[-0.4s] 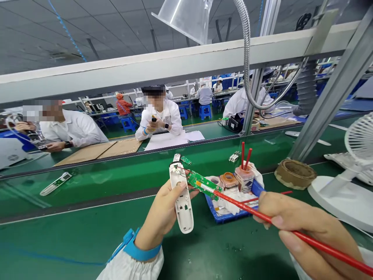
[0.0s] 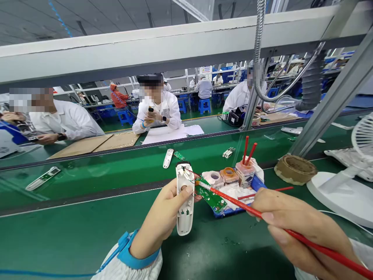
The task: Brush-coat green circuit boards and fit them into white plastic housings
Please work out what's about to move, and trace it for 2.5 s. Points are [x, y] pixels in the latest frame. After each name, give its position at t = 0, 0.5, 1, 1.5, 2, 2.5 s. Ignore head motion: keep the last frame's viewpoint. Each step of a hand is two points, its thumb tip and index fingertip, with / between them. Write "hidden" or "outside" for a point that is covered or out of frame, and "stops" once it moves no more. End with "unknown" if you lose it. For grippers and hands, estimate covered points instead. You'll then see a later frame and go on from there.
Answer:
red-handled brush: [280, 224] [295, 203] [250, 167] [294, 191] [302, 169] hidden
white plastic housing: [185, 199] [181, 198] [181, 194] [185, 198] [174, 179] [205, 153]
green circuit board: [210, 195] [209, 193] [205, 183] [209, 186] [193, 166] [219, 141]
left hand: [195, 184]/[198, 178] [191, 182]/[193, 176] [185, 172]/[180, 159] [190, 175]/[180, 157] [175, 159]/[171, 149] [198, 144]/[197, 144]
right hand: [273, 221]/[263, 223] [275, 197]/[274, 199] [227, 168]/[230, 176] [272, 184]/[270, 192] [295, 165]/[295, 170] unknown

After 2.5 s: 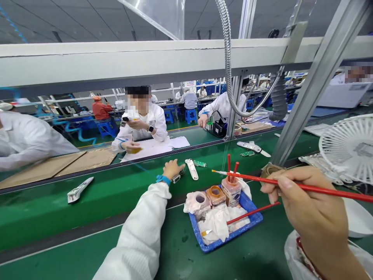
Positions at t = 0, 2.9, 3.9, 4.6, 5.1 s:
red-handled brush: hidden outside [232, 194] [253, 199] [296, 210]
white plastic housing: [249, 145] [238, 139] hidden outside outside
green circuit board: [247, 153] [250, 141] [148, 240] [159, 265] [172, 265]
left hand: [184, 160]/[183, 158] [198, 135]/[199, 137] [137, 211]/[138, 207] [146, 226]/[151, 212] [157, 231]/[164, 213]

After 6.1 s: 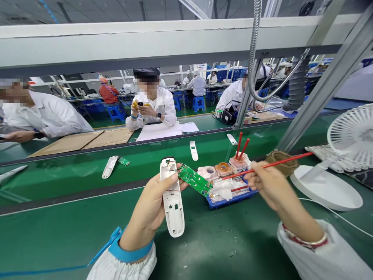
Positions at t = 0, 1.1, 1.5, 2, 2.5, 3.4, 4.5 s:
red-handled brush: [262, 167] [254, 188] stops
white plastic housing: [172, 198] [183, 212] [186, 202] [190, 204] [190, 199] [190, 191] [194, 196]
green circuit board: [195, 180] [213, 203] [215, 193] [219, 197] [213, 203] [209, 207] [204, 193]
left hand: [179, 173]/[180, 166] [192, 190]/[180, 162] [190, 185]/[184, 161] [192, 189]/[198, 170] [185, 190]/[199, 181] [185, 192]/[197, 185] [194, 186]/[200, 184]
right hand: [250, 163]/[254, 171] [216, 191]/[201, 187] [214, 186]/[200, 178] [220, 194]/[203, 177] [210, 212]/[202, 187] [204, 216]/[199, 194] [199, 198]/[201, 180]

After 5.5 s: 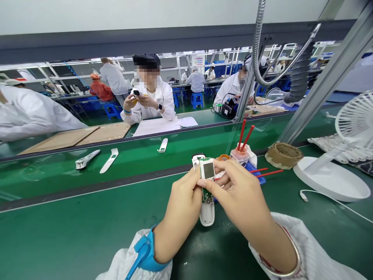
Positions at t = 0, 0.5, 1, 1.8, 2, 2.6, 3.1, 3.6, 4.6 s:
white plastic housing: [205, 196] [205, 195] [201, 195] [207, 198] [207, 196] [206, 194] [204, 194] [200, 189] [192, 182]
green circuit board: [207, 180] [215, 175] [212, 180] [209, 180] [208, 182] [210, 183] [206, 184] [200, 178] [193, 172]
left hand: [198, 181]/[214, 167] [207, 182]/[207, 158] [204, 179]/[207, 162] [199, 174]/[200, 155] [200, 174]/[190, 154] [205, 173]/[199, 161] [210, 177]/[200, 164] [204, 171]/[196, 159] [196, 169]/[185, 154]
right hand: [204, 179]/[206, 167] [211, 175]/[208, 162] [207, 181]/[207, 165] [205, 180]/[211, 174] [209, 182]/[213, 179] [205, 186]/[211, 175] [205, 181]/[208, 174] [196, 186]/[202, 163] [196, 185]/[204, 157]

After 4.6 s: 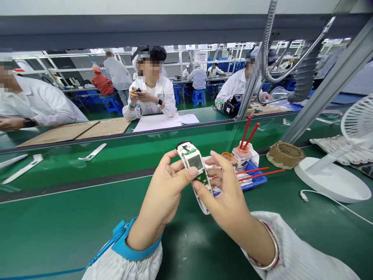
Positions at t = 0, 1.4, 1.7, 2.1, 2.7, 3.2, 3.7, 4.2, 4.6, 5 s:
white plastic housing: [195, 178] [205, 191] [204, 186] [207, 189] [205, 185] [205, 185] [207, 190] [207, 195] [208, 195] [205, 199]
green circuit board: [196, 169] [203, 175] [202, 174] [205, 177] [204, 176] [205, 172] [207, 177] [207, 182] [206, 180] [203, 182]
left hand: [200, 165]/[188, 150] [201, 162]/[204, 159] [197, 160]/[204, 159] [201, 164]/[205, 164] [201, 163]/[200, 167] [197, 160]/[203, 161] [201, 163]/[209, 155] [202, 166]/[205, 153] [203, 166]/[205, 152] [206, 167]/[199, 148]
right hand: [198, 182]/[207, 154] [209, 178]/[206, 168] [212, 175]/[207, 171] [213, 175]/[210, 174] [213, 181]/[206, 185] [212, 172]/[213, 161] [212, 177]/[202, 158] [211, 180]/[200, 162] [210, 180]/[200, 163] [207, 183]/[204, 160]

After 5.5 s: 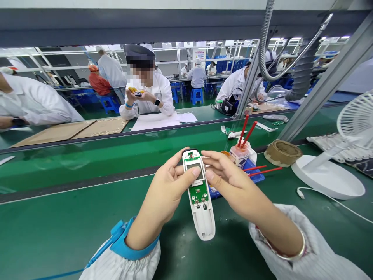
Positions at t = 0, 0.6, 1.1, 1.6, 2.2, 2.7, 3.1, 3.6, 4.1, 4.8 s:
red-handled brush: [258, 173] [258, 173] [258, 173] [258, 173] [258, 173] [258, 173] [258, 173] [258, 173] [253, 163] [261, 164]
white plastic housing: [199, 195] [201, 194] [199, 187] [191, 176] [194, 180] [194, 179] [200, 197] [154, 160] [160, 138] [146, 147]
green circuit board: [196, 180] [200, 184] [196, 178] [189, 170] [191, 173] [192, 171] [196, 187] [153, 156] [151, 151] [148, 145]
left hand: [201, 167]/[193, 147] [204, 173]/[198, 152] [199, 165]/[195, 155] [192, 160]/[185, 148] [193, 161]/[185, 153] [198, 157]/[185, 155] [205, 173]/[192, 168] [159, 143]/[159, 141] [164, 134]/[160, 132] [180, 141]/[177, 141]
right hand: [206, 171]/[200, 153] [203, 172]/[192, 157] [194, 165]/[188, 158] [189, 171]/[189, 183] [190, 175]/[190, 187] [190, 175]/[192, 185] [193, 191]/[192, 200] [215, 216]/[205, 202] [239, 171]/[234, 173] [242, 166]/[236, 175]

